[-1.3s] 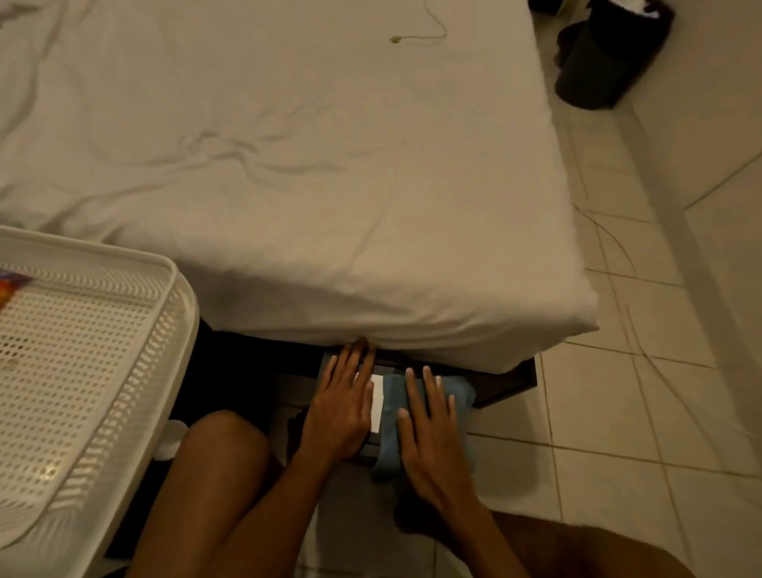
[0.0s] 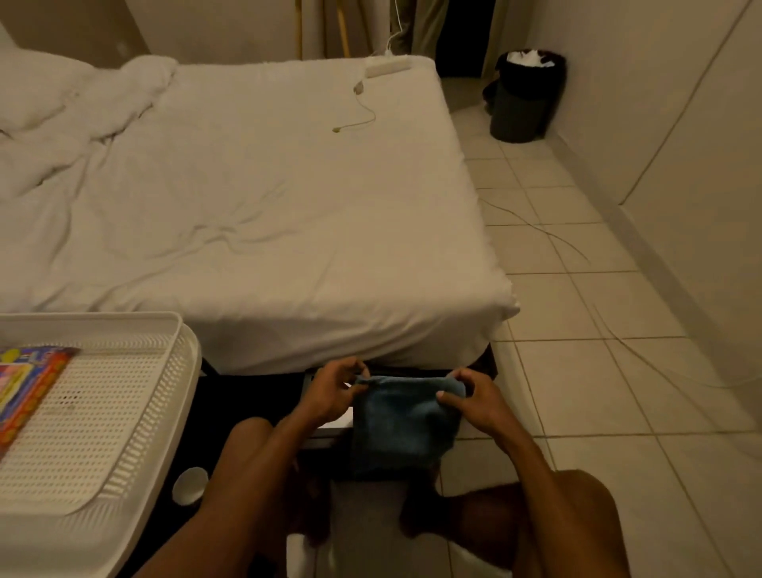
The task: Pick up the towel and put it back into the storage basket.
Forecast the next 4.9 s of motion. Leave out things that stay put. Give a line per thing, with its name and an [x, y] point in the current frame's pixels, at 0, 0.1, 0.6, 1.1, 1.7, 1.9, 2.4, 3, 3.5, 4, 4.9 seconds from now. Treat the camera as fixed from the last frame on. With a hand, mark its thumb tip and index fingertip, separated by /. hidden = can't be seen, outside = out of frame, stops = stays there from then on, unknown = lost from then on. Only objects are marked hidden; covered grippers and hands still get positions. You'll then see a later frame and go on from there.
folded teal towel: [405, 422] [404, 424] [388, 425] [360, 361] [359, 376] [364, 371] [346, 371] [349, 344] [317, 327] [87, 303] [61, 410]
left hand: [360, 389]/[365, 383] [357, 388]/[368, 383] [346, 373]/[354, 374] [311, 307]/[325, 298] [257, 280]/[286, 274] [266, 283]/[289, 274] [276, 283]/[291, 266] [254, 274]/[268, 249] [205, 266]/[207, 243] outside outside
right hand: [438, 394]/[442, 388] [439, 402]/[445, 395] [450, 415]/[438, 404] [436, 352]/[431, 348] [464, 336]/[452, 320] [472, 338]/[456, 320] [459, 333]/[444, 323] [456, 294]/[447, 275] [415, 262]/[405, 248] [163, 217]/[161, 205] [105, 353]/[110, 333]

